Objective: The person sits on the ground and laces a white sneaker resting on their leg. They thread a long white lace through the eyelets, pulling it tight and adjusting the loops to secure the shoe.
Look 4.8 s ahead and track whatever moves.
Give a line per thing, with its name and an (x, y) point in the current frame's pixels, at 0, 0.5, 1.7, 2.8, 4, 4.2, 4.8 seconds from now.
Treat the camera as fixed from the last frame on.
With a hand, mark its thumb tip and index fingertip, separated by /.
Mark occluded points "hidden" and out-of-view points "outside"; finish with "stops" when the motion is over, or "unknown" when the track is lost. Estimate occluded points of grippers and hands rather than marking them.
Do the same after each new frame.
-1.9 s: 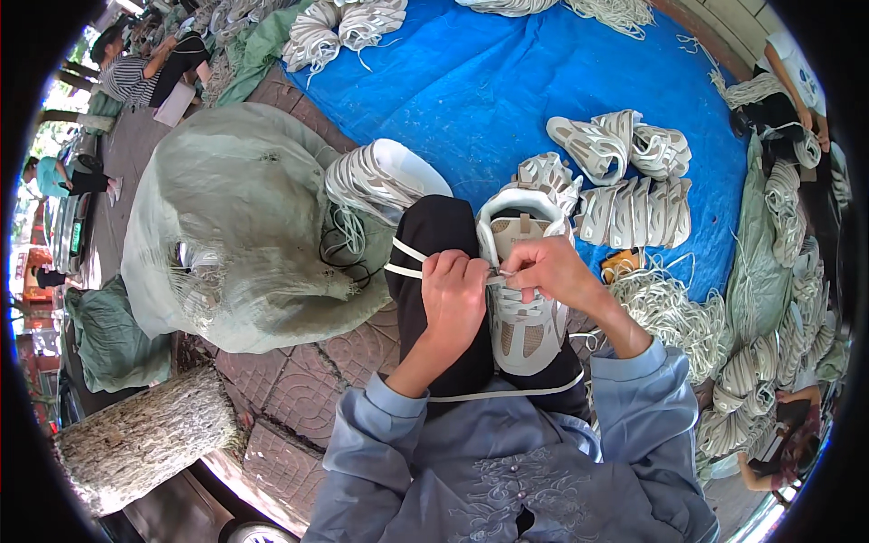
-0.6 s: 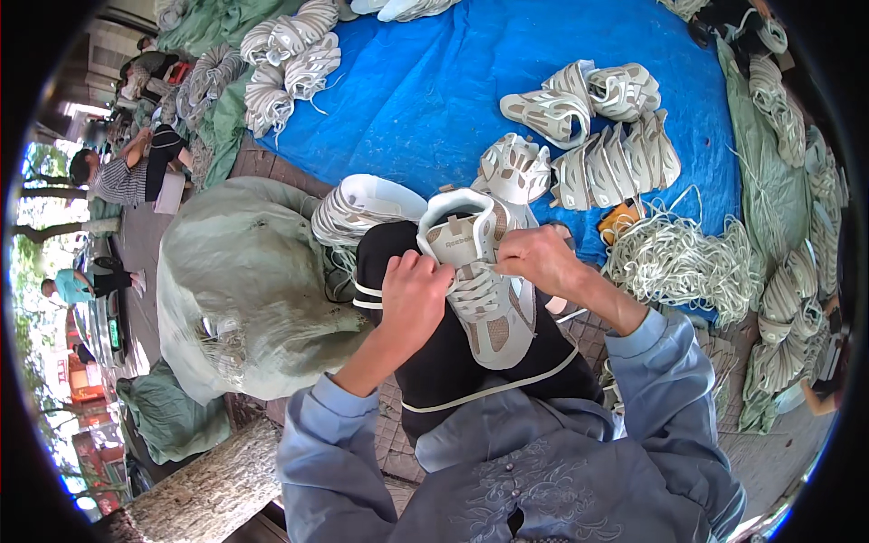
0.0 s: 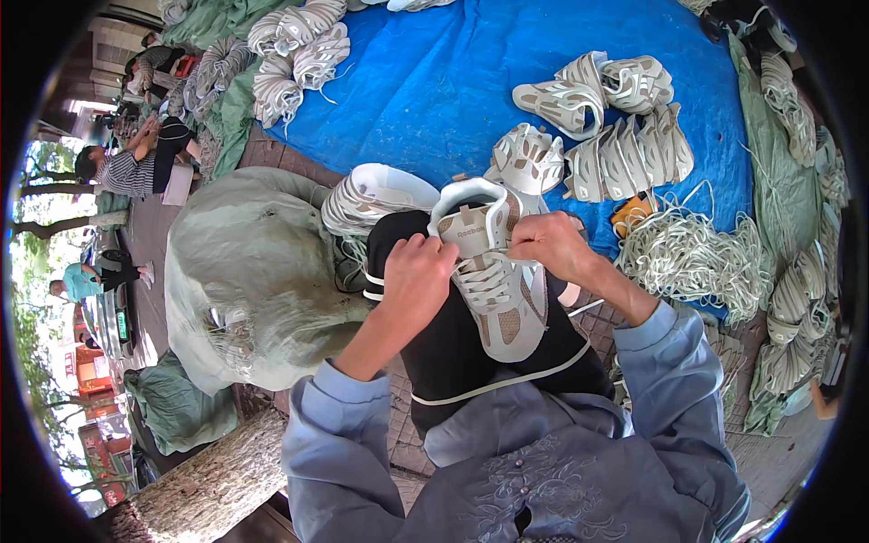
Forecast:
left hand: (442, 263)/(444, 262) (450, 267)/(439, 279) (480, 247)/(477, 245) (476, 252)/(476, 248) (209, 245)/(210, 246) (210, 231)/(215, 231) (199, 281)/(199, 277)
right hand: (514, 255)/(520, 250) (512, 256)/(516, 250) (511, 253)/(516, 251) (513, 244)/(493, 222) (690, 37)/(686, 44) (705, 61)/(699, 64) (761, 80)/(754, 73)

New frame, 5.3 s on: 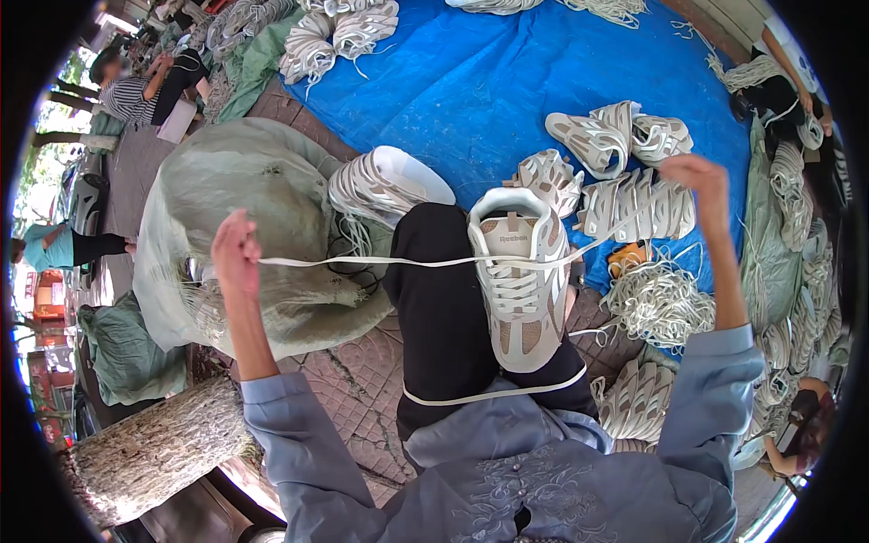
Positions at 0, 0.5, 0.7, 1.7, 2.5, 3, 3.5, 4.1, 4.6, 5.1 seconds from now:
long white shoelace: (513, 261) (491, 272) (495, 276) (509, 270) (520, 275) (515, 279) (513, 267) (523, 257) (511, 251) (513, 251)
left hand: (243, 221)/(245, 211) (469, 261)/(468, 260) (474, 267)/(471, 267) (478, 264)/(472, 259) (507, 248)/(507, 247) (523, 254)/(522, 257) (430, 253)/(434, 261) (280, 173)/(297, 161) (253, 223)/(249, 215) (363, 182)/(364, 174)
right hand: (674, 174)/(666, 168) (508, 270)/(508, 268) (509, 275)/(508, 271) (539, 263)/(540, 259) (543, 262)/(548, 262) (545, 263)/(550, 262) (539, 270)/(540, 254) (651, 191)/(637, 197) (726, 156)/(713, 155) (592, 206)/(586, 206)

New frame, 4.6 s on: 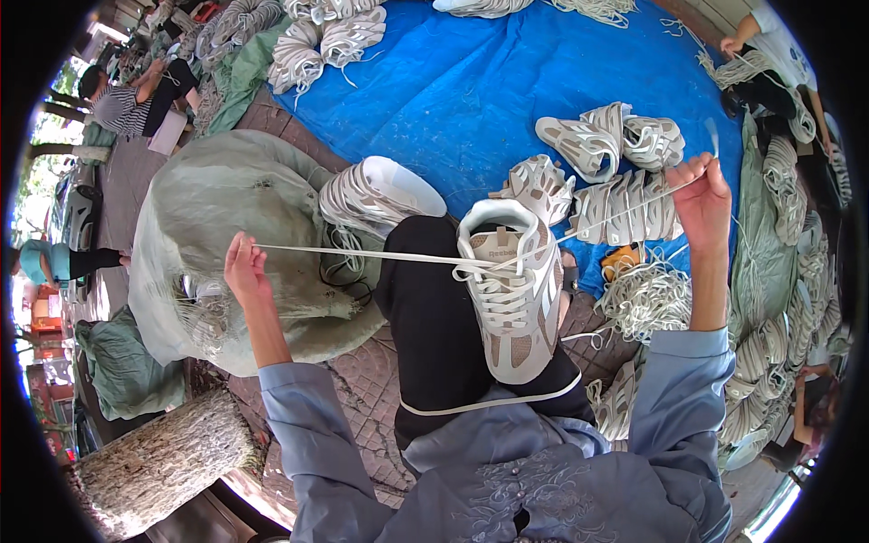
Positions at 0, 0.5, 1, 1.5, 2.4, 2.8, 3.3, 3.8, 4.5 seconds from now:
long white shoelace: (502, 266) (505, 265) (482, 289) (483, 291) (489, 292) (493, 292) (498, 288) (508, 285) (508, 289)
left hand: (246, 239)/(242, 230) (354, 198)/(354, 190) (460, 269)/(465, 265) (465, 269)/(471, 262) (462, 269)/(456, 270) (449, 265)/(460, 259) (462, 267)/(458, 263) (493, 242)/(493, 244) (509, 258)/(514, 255)
right hand: (718, 163)/(705, 162) (583, 218)/(577, 218) (504, 301)/(511, 298) (502, 304)/(509, 298) (520, 319)/(516, 305) (532, 301)/(527, 291) (533, 272)/(529, 270) (538, 265)/(535, 270) (538, 269)/(545, 267)

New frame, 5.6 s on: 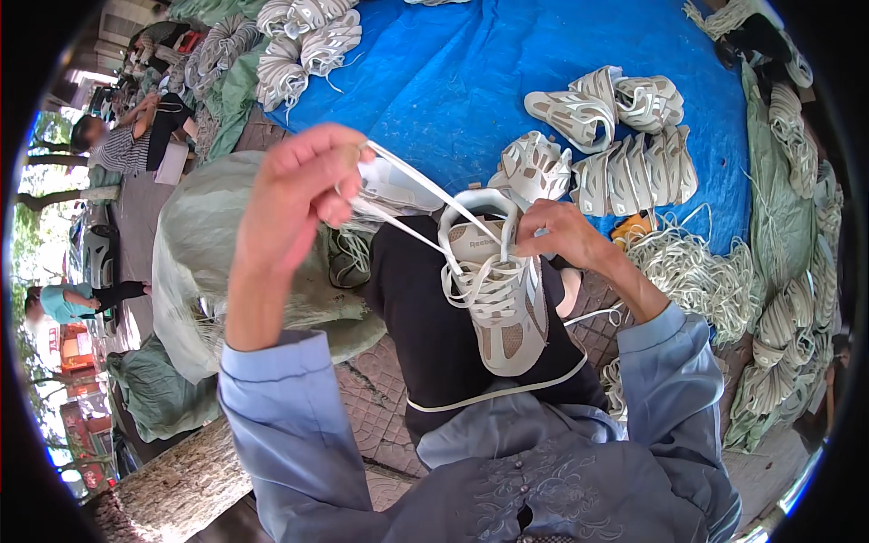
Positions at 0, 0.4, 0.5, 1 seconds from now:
long white shoelace: (482, 274) (472, 277) (463, 276) (457, 279)
left hand: (354, 162)/(363, 162) (352, 112)/(351, 114) (375, 113)/(370, 116) (336, 88)/(347, 77)
right hand: (520, 255)/(528, 246) (505, 270)/(509, 263) (493, 278)/(499, 277) (465, 286)/(450, 276)

